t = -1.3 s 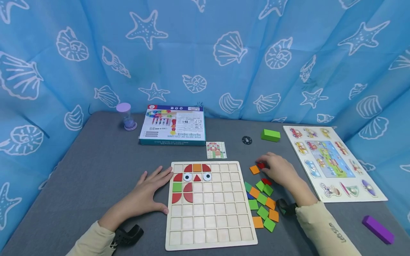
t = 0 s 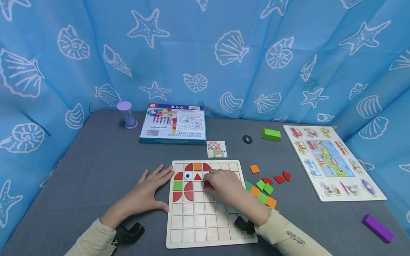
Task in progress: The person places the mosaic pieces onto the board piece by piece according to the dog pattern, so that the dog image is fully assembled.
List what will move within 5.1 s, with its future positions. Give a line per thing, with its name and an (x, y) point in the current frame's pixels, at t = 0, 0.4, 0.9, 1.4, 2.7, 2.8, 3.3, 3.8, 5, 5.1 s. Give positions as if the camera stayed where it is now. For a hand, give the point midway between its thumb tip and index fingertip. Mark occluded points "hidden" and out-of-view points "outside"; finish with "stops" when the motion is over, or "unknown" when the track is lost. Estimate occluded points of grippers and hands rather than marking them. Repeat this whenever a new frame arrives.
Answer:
red quarter-circle tile: (279, 180) (279, 180) (279, 181) (278, 181) (235, 188) (222, 192) (209, 195) stops
orange square tile: (254, 169) (254, 169) (254, 169) (254, 169) (254, 169) (254, 169) (254, 169) (254, 169) (222, 193) (213, 201)
right hand: (209, 187) (209, 186) (265, 176) (279, 182) (237, 191) (225, 194) (211, 197) (224, 188) (223, 194) (215, 202)

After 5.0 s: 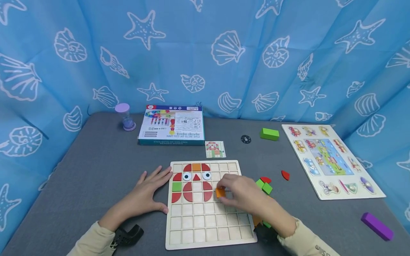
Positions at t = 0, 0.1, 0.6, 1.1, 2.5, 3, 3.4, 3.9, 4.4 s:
orange square tile: (220, 193) (212, 201) (198, 208) (197, 208) (198, 196) stops
light green square tile: (267, 188) (267, 188) (267, 188) (267, 188) (267, 188) (267, 187) (254, 187) (201, 208) (197, 208)
right hand: (222, 194) (214, 202) (200, 211) (198, 210) (210, 191) (268, 189) (253, 188) (202, 210) (198, 210)

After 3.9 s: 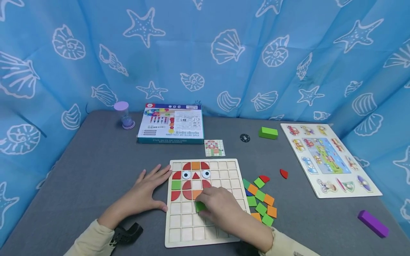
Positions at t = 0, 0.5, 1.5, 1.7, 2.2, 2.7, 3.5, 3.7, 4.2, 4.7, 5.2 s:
light green square tile: (259, 183) (259, 183) (259, 181) (248, 182) (201, 218) stops
light green square tile: (260, 195) (260, 195) (260, 195) (260, 195) (260, 195) (260, 195) (259, 194) (260, 195) (227, 205) (199, 234) (198, 234)
right hand: (201, 208) (197, 209) (260, 183) (250, 185) (206, 219) (201, 222) (259, 195) (262, 197) (230, 207) (201, 237) (198, 238)

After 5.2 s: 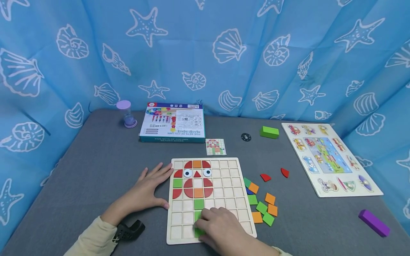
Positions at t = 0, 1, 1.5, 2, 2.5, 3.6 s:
orange square tile: (254, 188) (253, 187) (251, 184) (210, 205) stops
right hand: (200, 235) (255, 190) (252, 188) (213, 206) (220, 204) (267, 198)

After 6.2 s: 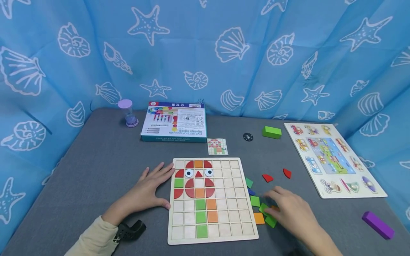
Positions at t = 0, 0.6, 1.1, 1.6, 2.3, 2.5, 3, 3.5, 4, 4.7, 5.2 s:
orange square tile: (275, 210) (275, 209) (236, 202) (222, 204) stops
orange square tile: (259, 218) (259, 218) hidden hidden (259, 218) (259, 218) (246, 212) (223, 216) stops
right hand: (265, 206) (277, 213) (239, 204) (225, 206) (260, 222) (261, 223) (248, 216) (226, 219) (249, 187) (255, 183) (256, 185)

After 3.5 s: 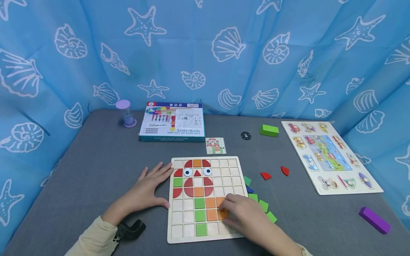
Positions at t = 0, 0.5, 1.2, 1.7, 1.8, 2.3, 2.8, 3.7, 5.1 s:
teal quarter-circle tile: (247, 181) (247, 181) (252, 180) (252, 181) (251, 182) (234, 201) (231, 201) stops
light green square tile: (253, 197) (253, 197) (253, 197) (253, 197) (253, 197) hidden hidden (253, 198) (234, 213)
right hand: (225, 217) (247, 185) (253, 181) (254, 183) (252, 185) (234, 204) (234, 202) (256, 203) (243, 213)

